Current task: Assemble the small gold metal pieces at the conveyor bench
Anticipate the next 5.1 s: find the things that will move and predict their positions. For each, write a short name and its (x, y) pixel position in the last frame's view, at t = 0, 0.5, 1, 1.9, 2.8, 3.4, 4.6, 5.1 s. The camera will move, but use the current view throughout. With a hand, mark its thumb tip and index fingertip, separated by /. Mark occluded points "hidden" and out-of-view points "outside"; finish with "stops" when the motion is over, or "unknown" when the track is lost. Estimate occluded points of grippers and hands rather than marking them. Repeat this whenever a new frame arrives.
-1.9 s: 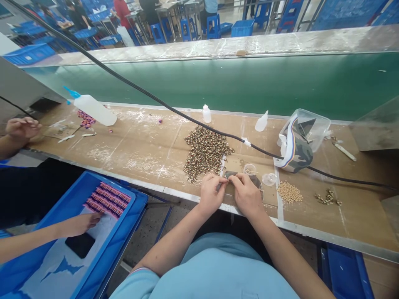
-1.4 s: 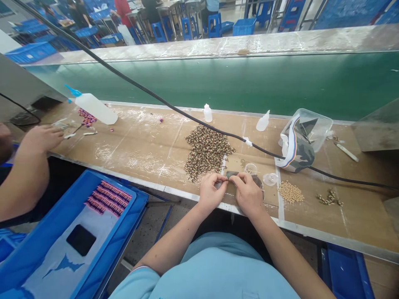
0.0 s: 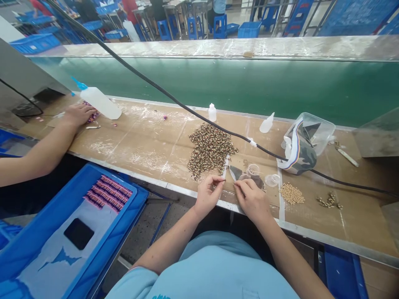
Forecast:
small gold metal piece: (224, 179) (225, 180) (231, 185) (254, 197) (255, 196) (273, 200) hidden hidden
left hand: (223, 182)/(222, 181) (224, 183)/(224, 182) (229, 188)/(228, 186) (257, 199)/(248, 197) (254, 197)/(247, 195) (268, 208)/(270, 214) (252, 203)/(260, 204) (251, 200)/(258, 202)
right hand: (237, 185)/(235, 185) (236, 186)/(235, 188) (259, 195)/(255, 196) (278, 201)/(273, 199) (265, 204)/(256, 197) (277, 203)/(272, 201) (271, 195)/(266, 194) (270, 191)/(267, 194)

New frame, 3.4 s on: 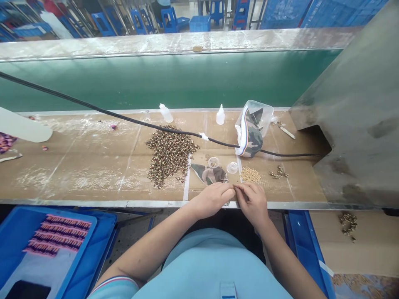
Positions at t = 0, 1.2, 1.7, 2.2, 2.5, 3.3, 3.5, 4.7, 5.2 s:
small gold metal piece: (234, 187) hidden hidden (219, 187) (220, 189) (220, 189) (220, 189) (209, 181) (206, 181)
thin wooden stick: (233, 192) (233, 192) (233, 192) (233, 192) (233, 192) (233, 192) (233, 192) (225, 167) (214, 168)
left hand: (230, 196)/(233, 201) (216, 195)/(223, 194) (215, 193)/(221, 193) (215, 191)/(218, 190) (216, 192)/(217, 191) (217, 192)/(216, 191) (217, 192)/(216, 190) (210, 183)/(207, 182) (206, 182)/(203, 181)
right hand: (238, 188)/(235, 187) (232, 183)/(229, 183) (231, 179)/(230, 183) (240, 183)/(235, 181) (244, 182)/(240, 182) (243, 180)/(240, 179) (246, 180)/(243, 179) (225, 168)/(226, 166) (215, 167)/(218, 169)

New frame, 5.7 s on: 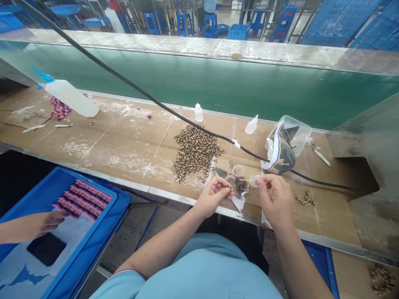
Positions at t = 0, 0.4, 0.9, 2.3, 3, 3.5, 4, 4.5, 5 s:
small gold metal piece: (231, 188) (232, 189) (231, 189) (234, 191) (234, 191) (243, 195) (242, 195) (243, 197) (243, 199)
thin wooden stick: (255, 180) (242, 188) (240, 189) (254, 206) (254, 206) hidden hidden hidden hidden
left hand: (231, 189)/(226, 187) (231, 189)/(226, 187) (232, 190)/(227, 188) (235, 192)/(229, 190) (235, 192)/(229, 190) (245, 196)/(238, 195) (244, 196)/(237, 194) (245, 198)/(237, 195) (247, 200)/(239, 197)
right hand: (258, 180)/(257, 183) (253, 185)/(253, 191) (250, 188)/(250, 192) (267, 198)/(264, 200) (266, 198)/(262, 198) (255, 196)/(252, 197) (250, 197)/(246, 196) (248, 199)/(246, 201) (248, 200)/(245, 201)

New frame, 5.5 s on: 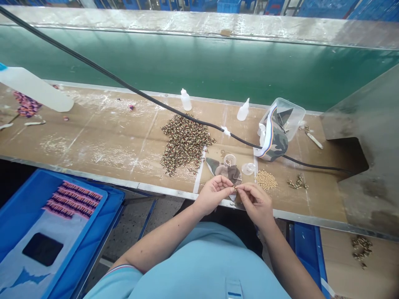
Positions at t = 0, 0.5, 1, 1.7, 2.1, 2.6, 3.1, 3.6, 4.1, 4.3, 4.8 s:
small gold metal piece: (235, 188) (235, 188) (236, 189) (235, 189) (236, 189) (236, 190) (237, 191) (237, 190) (236, 190) (236, 191) (236, 203)
left hand: (238, 190)/(230, 186) (238, 189)/(230, 186) (238, 189)/(231, 187) (237, 189)/(231, 186) (238, 190)/(231, 186) (239, 190)/(231, 188) (240, 191)/(231, 189) (239, 191)/(231, 189) (238, 192)/(231, 190) (235, 194)/(231, 193) (231, 212)/(232, 208)
right hand: (241, 190)/(237, 190) (241, 189)/(237, 190) (241, 190)/(237, 191) (241, 191)/(237, 191) (242, 191)/(239, 191) (241, 190)/(239, 193) (241, 191)/(239, 194) (242, 191)/(240, 193) (241, 192)/(238, 195) (241, 193)/(238, 195) (242, 206)/(238, 207)

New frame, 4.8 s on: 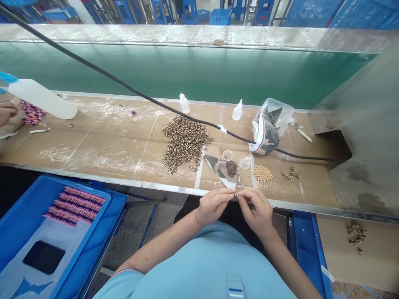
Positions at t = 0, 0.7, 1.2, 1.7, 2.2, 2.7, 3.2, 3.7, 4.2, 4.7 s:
small gold metal piece: (235, 194) (229, 212) (231, 215) (228, 214) (215, 199) (218, 179) (226, 176) (222, 180) (222, 182) (226, 184)
left hand: (231, 202)/(231, 198) (229, 216)/(223, 211) (233, 222)/(226, 215) (227, 217)/(222, 211) (215, 201)/(210, 196) (221, 181)/(214, 178) (230, 177)/(222, 175) (224, 180)/(217, 180) (226, 183)/(219, 182) (228, 184)/(220, 183)
right hand: (241, 195)/(237, 197) (235, 218)/(230, 210) (237, 222)/(231, 217) (233, 218)/(229, 210) (242, 191)/(241, 187) (239, 181)/(235, 178) (240, 183)/(238, 179) (236, 186)/(232, 184) (234, 185)/(228, 182) (234, 185)/(228, 183)

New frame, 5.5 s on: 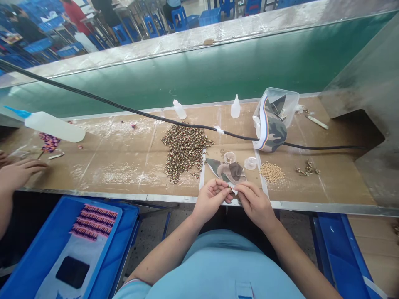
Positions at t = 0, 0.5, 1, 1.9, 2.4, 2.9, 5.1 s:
right hand: (241, 192)/(232, 190) (240, 192)/(231, 190) (238, 192)/(230, 189) (240, 191)/(236, 191) (240, 191)/(235, 191) (240, 194)/(235, 191) (237, 198)/(235, 199)

